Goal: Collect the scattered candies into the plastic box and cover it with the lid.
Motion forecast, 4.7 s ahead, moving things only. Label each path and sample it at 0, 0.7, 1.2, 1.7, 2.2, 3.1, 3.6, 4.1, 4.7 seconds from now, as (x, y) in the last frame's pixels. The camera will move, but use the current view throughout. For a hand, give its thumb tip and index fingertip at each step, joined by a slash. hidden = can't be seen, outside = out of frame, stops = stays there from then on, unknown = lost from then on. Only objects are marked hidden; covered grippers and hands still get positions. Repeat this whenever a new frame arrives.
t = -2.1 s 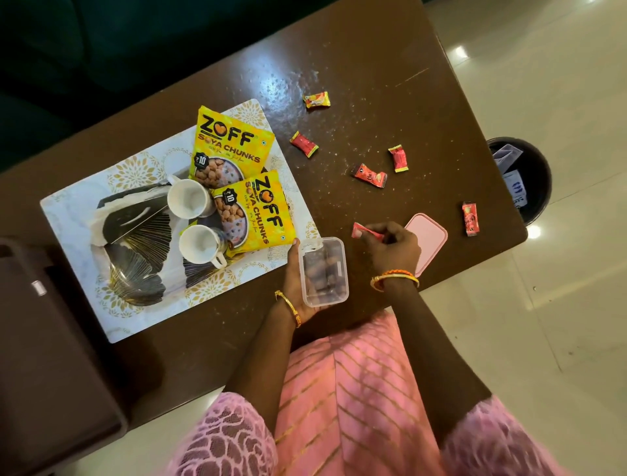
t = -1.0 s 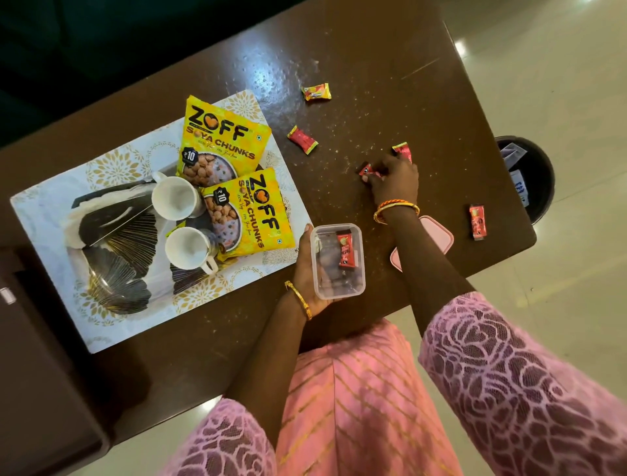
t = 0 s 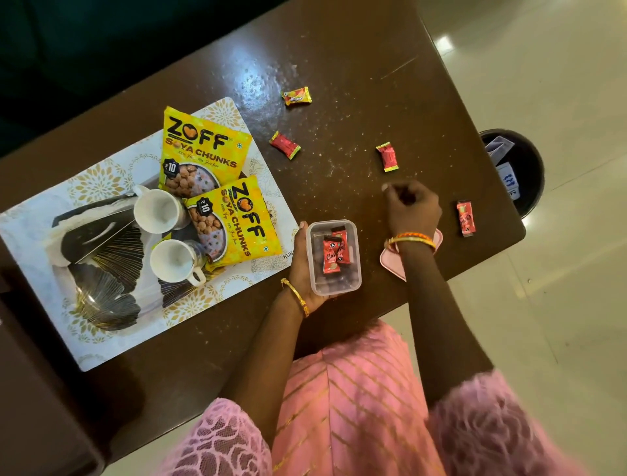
clear plastic box: (334, 257) (337, 250) (340, 261) (347, 257) (340, 256) (320, 250) (320, 248) (316, 248) (320, 243)
red wrapped candy: (342, 246) (344, 238) (350, 242) (356, 246) (349, 245) (327, 240) (327, 237) (324, 231) (328, 231)
red candy with dark ends: (330, 254) (334, 248) (339, 266) (346, 260) (339, 259) hidden hidden hidden hidden
red candy with yellow ends: (388, 157) (390, 183) (339, 247) (340, 241) (332, 241) (305, 231) (304, 228) (303, 230) (303, 223)
red wrapped candy: (465, 219) (465, 219) (465, 219) (465, 213) (442, 212) (312, 252) (312, 250) (310, 250) (309, 244)
red candy with yellow ends: (285, 145) (285, 145) (285, 145) (285, 145) (285, 145) (282, 142) (288, 139) (324, 262) (322, 267)
left hand: (305, 228)/(344, 235) (310, 223)/(347, 226) (317, 229)/(357, 237) (323, 223)/(362, 236) (311, 224)/(351, 233) (297, 220)/(334, 223) (292, 220)/(327, 222) stops
right hand: (390, 178)/(392, 178) (378, 176)/(376, 182) (347, 250)/(346, 239) (476, 215)/(484, 215) (432, 219)/(443, 218) (283, 152)/(290, 136) (283, 143)/(290, 144) (325, 256)/(322, 248) (310, 117)/(302, 102)

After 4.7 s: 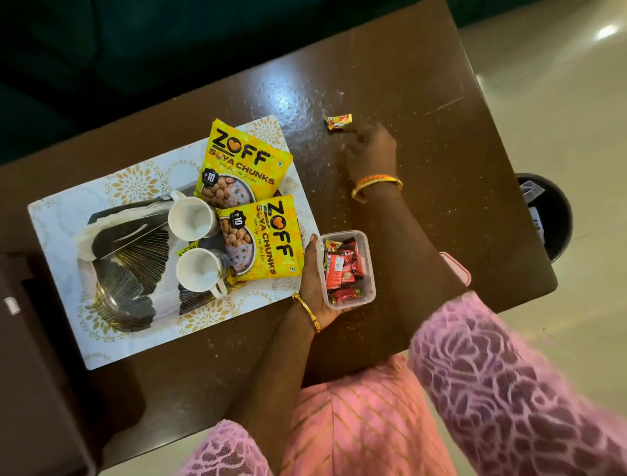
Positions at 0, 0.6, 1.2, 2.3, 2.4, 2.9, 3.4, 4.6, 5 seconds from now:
clear plastic box: (346, 270) (344, 271) (349, 282) (378, 292) (376, 292) (365, 292) (359, 295) (287, 355) (199, 384)
pink plastic lid: (456, 270) (456, 270) (456, 270) (421, 294) (418, 288) (390, 290) (378, 292) (289, 376) (188, 390)
red wrapped candy: (335, 270) (332, 271) (343, 284) (375, 291) hidden hidden hidden hidden hidden
red candy with yellow ends: (345, 294) (343, 296) (350, 308) (375, 315) (377, 314) hidden hidden hidden hidden
yellow and red candy: (339, 122) (350, 153) (358, 267) (379, 275) (380, 277) hidden hidden hidden hidden
left hand: (317, 242)/(354, 246) (315, 243)/(351, 248) (324, 253)/(363, 258) (354, 258)/(384, 265) (358, 258)/(385, 265) (352, 259)/(383, 268) (348, 256)/(372, 271) (230, 328)/(271, 354) (163, 355)/(187, 369)
right hand: (354, 146)/(347, 130) (348, 151)/(352, 160) (363, 279)/(364, 271) (422, 290)/(426, 279) (408, 292)/(419, 276) (376, 290)/(387, 269) (365, 283)/(374, 268) (296, 317)/(302, 334) (214, 316)/(223, 346)

